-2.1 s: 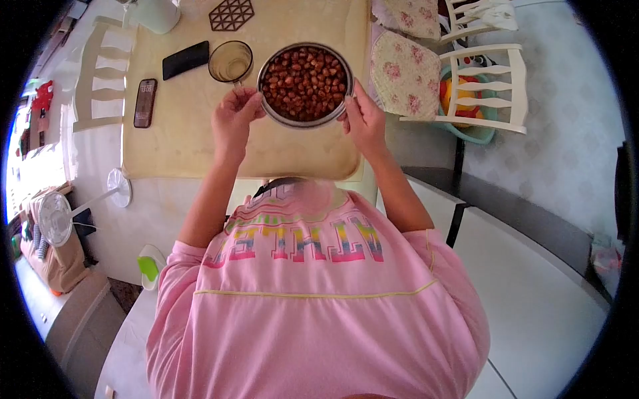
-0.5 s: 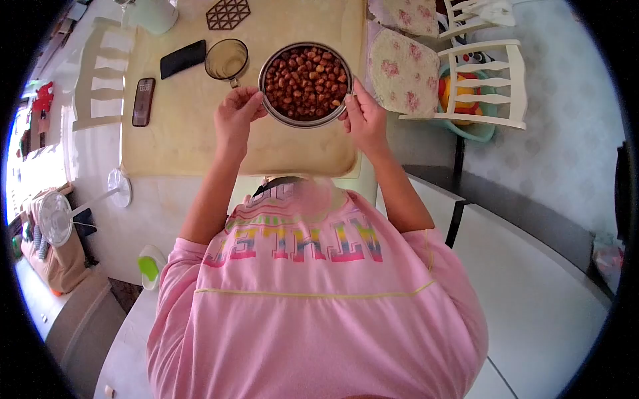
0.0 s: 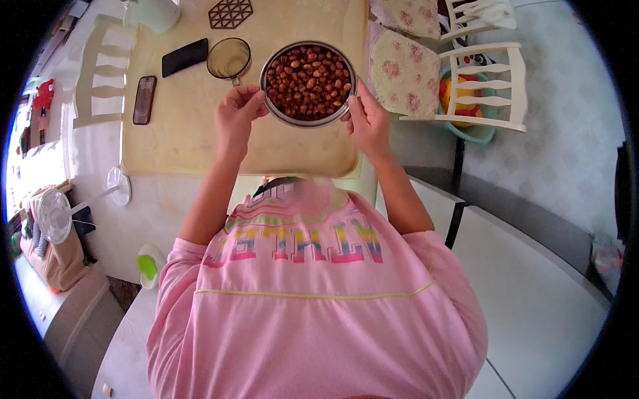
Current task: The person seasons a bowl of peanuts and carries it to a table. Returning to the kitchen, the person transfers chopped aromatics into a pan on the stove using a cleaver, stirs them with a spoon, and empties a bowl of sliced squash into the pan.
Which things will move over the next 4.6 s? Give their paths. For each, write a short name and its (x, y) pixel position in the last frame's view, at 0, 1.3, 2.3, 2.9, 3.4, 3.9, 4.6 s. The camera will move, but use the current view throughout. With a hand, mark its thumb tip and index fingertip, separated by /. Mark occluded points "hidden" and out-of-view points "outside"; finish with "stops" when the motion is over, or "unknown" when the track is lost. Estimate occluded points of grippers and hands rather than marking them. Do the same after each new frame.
steel bowl of peanuts: (309, 83) (304, 79) (224, 10) (221, 10) (221, 10) hidden hidden
left hand: (261, 93)/(261, 92) (261, 90)/(261, 91) (198, 17)/(202, 20) (162, 95)/(174, 87) (346, 305)/(359, 304) outside/(332, 393) outside
right hand: (349, 100)/(351, 80) (345, 81)/(341, 65) (249, 3)/(245, 3) (344, 155)/(352, 148) (337, 319)/(376, 301) (327, 383)/(334, 387) (282, 365)/(279, 360)

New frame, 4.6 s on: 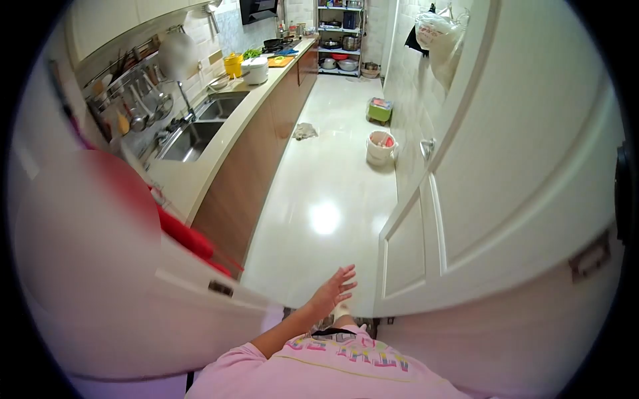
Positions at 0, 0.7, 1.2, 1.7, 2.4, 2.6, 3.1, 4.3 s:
left hand: (340, 269)/(353, 268) (309, 117)/(313, 123) (316, 74)/(318, 76) (300, 60)/(301, 62) (286, 54)/(285, 55) stops
right hand: (390, 329)/(391, 333) (376, 179)/(376, 184) (369, 147)/(370, 150) (346, 76)/(346, 77) (290, 59)/(284, 57) (291, 56)/(285, 55) (283, 42)/(282, 41) (291, 54)/(285, 54)

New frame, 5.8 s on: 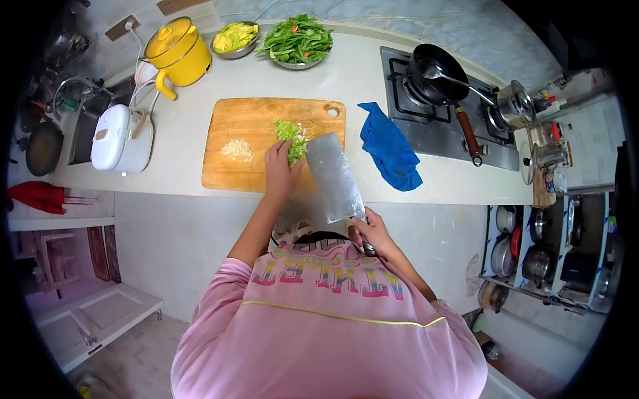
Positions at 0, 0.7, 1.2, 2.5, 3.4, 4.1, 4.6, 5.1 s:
steel cleaver: (337, 185) (326, 152) (344, 159) (339, 177) (319, 157) (345, 148) (349, 146) hidden
long metal spoon: (457, 82) (457, 82) (457, 82) (457, 82) (462, 84) (484, 84) (470, 66) (469, 63)
portion of chopped scallions: (294, 143) (292, 138) (303, 136) (290, 139) (283, 135) stops
left hand: (302, 162)/(289, 141) (308, 153)/(293, 136) (319, 145)/(305, 128) (296, 156)/(286, 145) (314, 154)/(298, 138) (347, 153)/(336, 142) (357, 153)/(346, 142) unknown
right hand: (353, 220)/(352, 217) (341, 188)/(346, 186) (364, 194)/(366, 192) (364, 206)/(360, 201) (488, 102)/(491, 96) (499, 87)/(500, 86) (487, 73)/(487, 71) (489, 73)/(489, 71)

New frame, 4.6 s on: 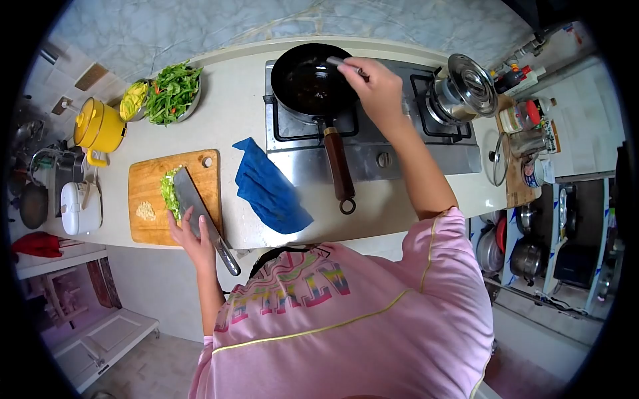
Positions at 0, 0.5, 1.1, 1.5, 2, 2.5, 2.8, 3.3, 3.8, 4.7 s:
long metal spoon: (337, 63) (340, 58) (340, 71) (350, 56) (358, 55) (355, 80) (363, 104) (343, 96) stops
right hand: (344, 68)/(351, 64) (355, 67)/(359, 61) (356, 78)/(359, 72) (376, 64)/(374, 62) (380, 64)/(377, 60) (374, 96)/(377, 89) (383, 122)/(387, 117) (370, 124)/(372, 113) (352, 225)/(348, 211) (221, 263)/(218, 237)

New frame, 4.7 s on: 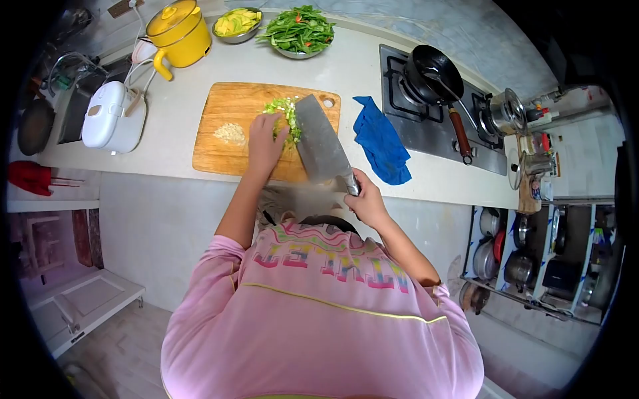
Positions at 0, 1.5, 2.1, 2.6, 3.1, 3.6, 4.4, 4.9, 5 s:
steel cleaver: (323, 146) (318, 166) (311, 173) (327, 163) (386, 144) (489, 106) (489, 105) (498, 109) (501, 111)
portion of chopped scallions: (288, 124) (281, 132) (286, 140) (320, 125) (358, 109) (458, 69) (430, 77) stops
left hand: (288, 129)/(281, 115) (281, 142)/(271, 127) (289, 143)/(286, 126) (307, 132)/(309, 116) (368, 107)/(371, 94) (463, 71)/(461, 68) (458, 59)/(456, 52) (426, 57)/(427, 56) (430, 60)/(434, 56)
right hand: (346, 197)/(347, 171) (335, 217)/(339, 190) (335, 221)/(333, 194) (354, 215)/(351, 187) (403, 204)/(404, 174) (497, 146)/(492, 129) (503, 151)/(501, 132) (506, 156)/(508, 138) (507, 162)/(509, 144)

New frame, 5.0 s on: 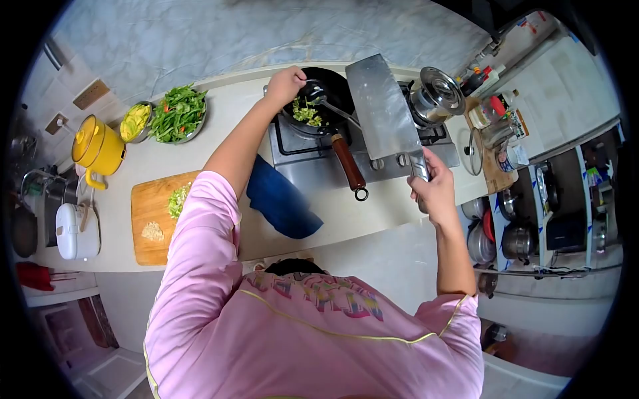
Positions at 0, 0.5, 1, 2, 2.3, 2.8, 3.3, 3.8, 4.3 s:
steel cleaver: (385, 115) (266, 195) (187, 246) (186, 258) (184, 257) (186, 252) (187, 241) (182, 245) (187, 236)
portion of minced garlic: (153, 231) (153, 231) (153, 231) (155, 230) (157, 226) (158, 226) (162, 218) (158, 227) (162, 212)
left hand: (301, 88)/(304, 81) (180, 184)/(180, 173) (147, 246)/(143, 240) (148, 242)/(141, 235) (156, 236)/(150, 228) (136, 241)/(134, 235) (140, 234)/(140, 231) (148, 225)/(147, 222) (145, 230)/(143, 228)
right hand: (411, 180)/(413, 151) (307, 260)/(307, 226) (223, 285)/(215, 260) (217, 293)/(209, 269) (213, 290)/(205, 266) (219, 289)/(211, 264) (224, 280)/(215, 256) (221, 280)/(211, 257) (228, 278)/(218, 252)

